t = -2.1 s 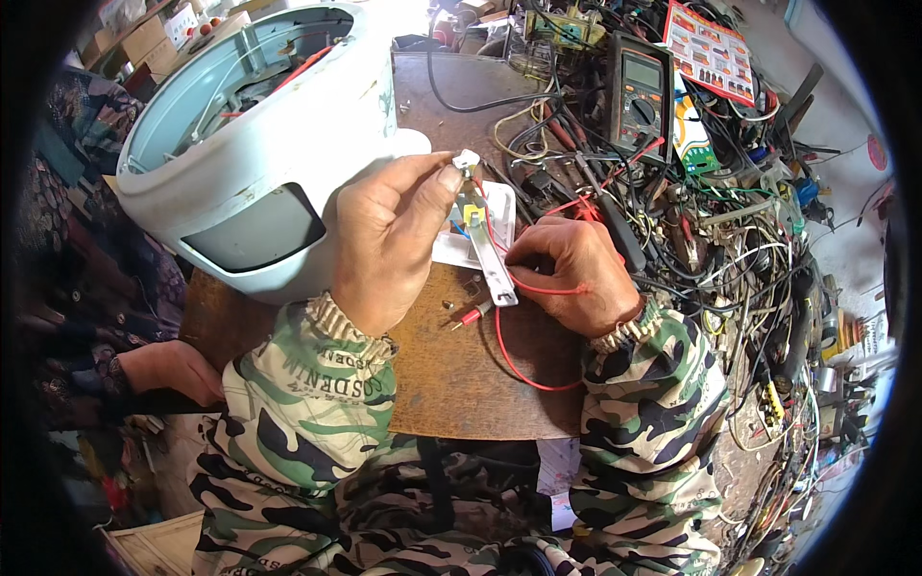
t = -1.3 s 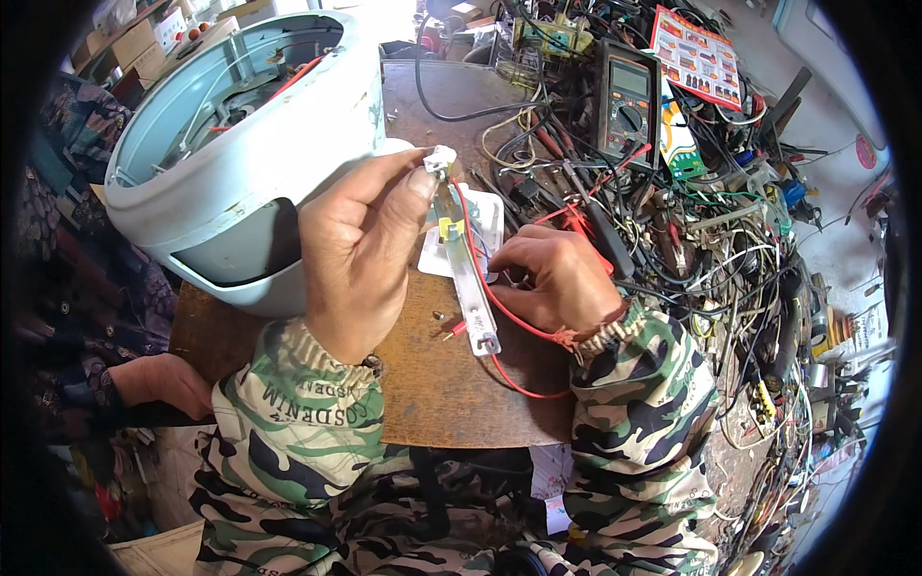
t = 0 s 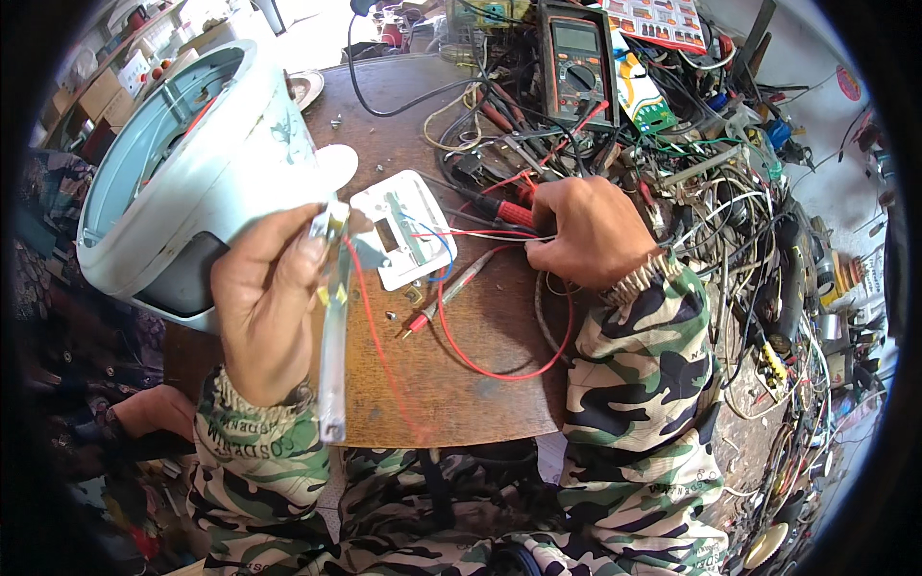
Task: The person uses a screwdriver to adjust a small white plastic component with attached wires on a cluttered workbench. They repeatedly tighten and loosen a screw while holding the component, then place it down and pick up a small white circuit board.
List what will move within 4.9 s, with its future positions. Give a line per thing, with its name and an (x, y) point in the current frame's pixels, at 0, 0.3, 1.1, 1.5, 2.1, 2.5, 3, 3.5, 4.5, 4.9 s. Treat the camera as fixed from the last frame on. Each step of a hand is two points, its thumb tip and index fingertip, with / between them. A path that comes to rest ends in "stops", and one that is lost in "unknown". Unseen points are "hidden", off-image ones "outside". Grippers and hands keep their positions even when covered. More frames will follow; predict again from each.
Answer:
metal switch lever assembly with white block and red wire: (334, 310) (316, 342) (312, 363) (313, 371) (304, 376) (318, 362) (287, 359) (296, 350) (415, 273) (424, 284)
white plastic panel with circuit board and wires: (402, 229) (400, 228) (380, 225) (447, 136) (428, 152) (461, 146) stops
left hand: (310, 239)/(327, 205) (300, 297)/(320, 274) (300, 316)/(322, 298) (301, 326)/(317, 302) (292, 331)/(317, 313) (307, 318)/(334, 306) (280, 324)/(316, 306) (293, 316)/(322, 306) (398, 239)/(413, 229) (402, 240)/(413, 231)
right hand: (540, 241)/(549, 224) (524, 245)/(531, 224) (459, 262)/(441, 242) (513, 173)/(504, 151) (474, 221)/(452, 193) (450, 196)/(444, 193) (444, 195)/(443, 193) (484, 108)/(489, 98) (424, 246)/(422, 231) (416, 246)/(422, 245)

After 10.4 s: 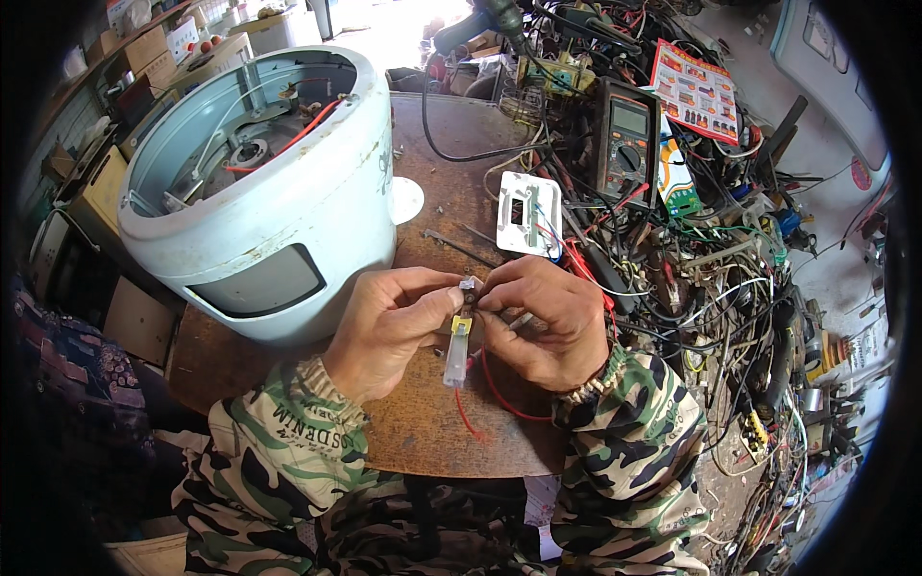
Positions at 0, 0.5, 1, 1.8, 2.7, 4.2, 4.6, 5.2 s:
left hand: (454, 287)/(470, 285) (452, 290)/(468, 285) (454, 294)/(472, 290) (455, 294)/(471, 289) (458, 294)/(473, 292) (457, 297)/(472, 292) (458, 303)/(473, 297) (464, 319)/(477, 317)

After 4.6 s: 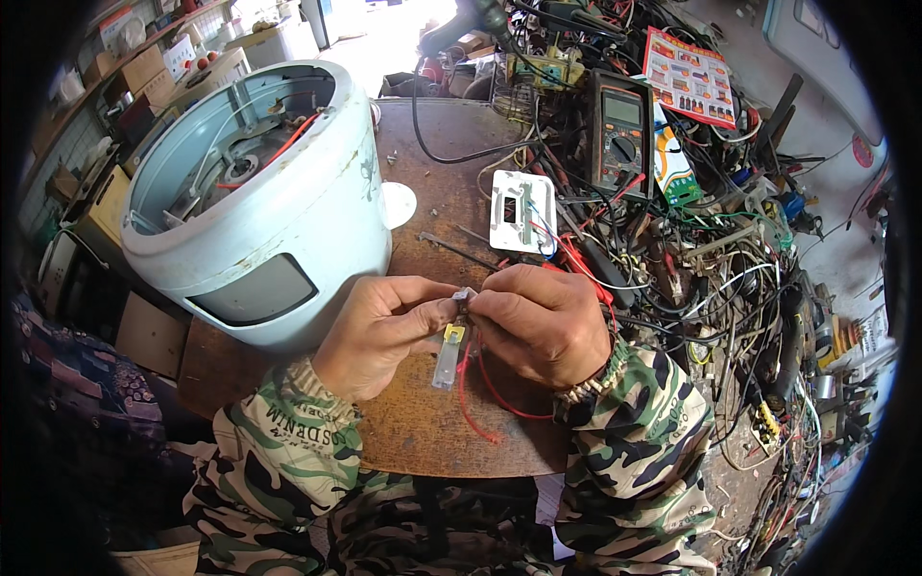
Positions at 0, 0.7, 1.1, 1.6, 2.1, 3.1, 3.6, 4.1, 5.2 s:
metal switch lever assembly with white block and red wire: (452, 338) (455, 349) (453, 348) (447, 345) (440, 311) (472, 311) (472, 320) stops
black-handled screwdriver: (588, 248) (588, 248) (588, 248) (588, 248) (588, 248) (668, 178) (554, 350) (533, 346) (524, 339)
left hand: (450, 303)/(467, 297) (456, 319)/(472, 317) (456, 317)/(472, 318) (454, 313)/(470, 312) (432, 280)/(451, 282) (446, 280)/(452, 270) (445, 283)/(439, 266) stops
right hand: (486, 321)/(478, 298) (488, 334)/(467, 304) (487, 336)/(474, 311) (499, 321)/(482, 288) (605, 270)/(611, 260) (661, 209)/(680, 201) (568, 389)/(610, 363) (554, 385)/(585, 363) (541, 380)/(571, 355)

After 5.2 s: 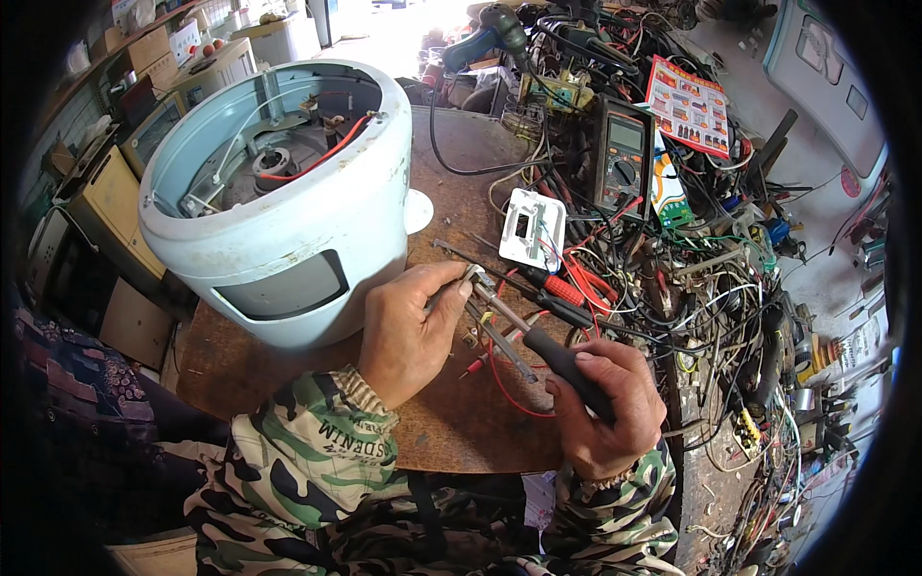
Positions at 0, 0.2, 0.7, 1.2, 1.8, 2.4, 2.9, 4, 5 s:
metal switch lever assembly with white block and red wire: (491, 325) (492, 323) (491, 323) (492, 320) (501, 313) (506, 314) (504, 312) (504, 312) (498, 291)
black-handled screwdriver: (540, 343) (543, 339) (538, 335) (539, 330) (556, 323) (563, 320) (563, 320) (567, 321) (609, 296)
right hand: (553, 380)/(583, 358) (556, 377)/(585, 354) (555, 381)/(582, 353) (560, 367)/(598, 337) (596, 339)/(599, 328) (610, 329)/(599, 320) (614, 317)/(601, 313) (614, 329)/(603, 328) (470, 317)/(488, 261)

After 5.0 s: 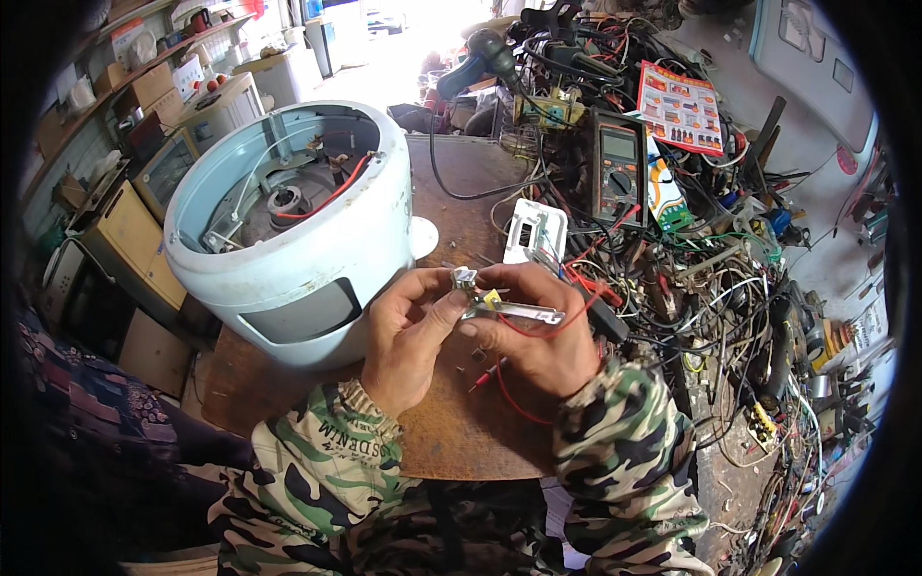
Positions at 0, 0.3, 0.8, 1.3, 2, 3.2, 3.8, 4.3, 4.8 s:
metal switch lever assembly with white block and red wire: (497, 305) (511, 306) (510, 315) (508, 308) (498, 313) (514, 300) (514, 297) (513, 298) (509, 310)
left hand: (459, 292)/(462, 276) (467, 310)/(460, 285) (464, 315)/(460, 292) (457, 307)/(465, 294) (463, 332)/(458, 305) (464, 325)/(466, 299) stops
right hand: (472, 331)/(486, 278) (477, 328)/(477, 306) (480, 340)/(481, 311) (485, 335)/(480, 315) (479, 340)/(484, 313) (490, 328)/(488, 307) (490, 324)/(487, 301) (488, 325)/(485, 302) (479, 332)/(484, 310)

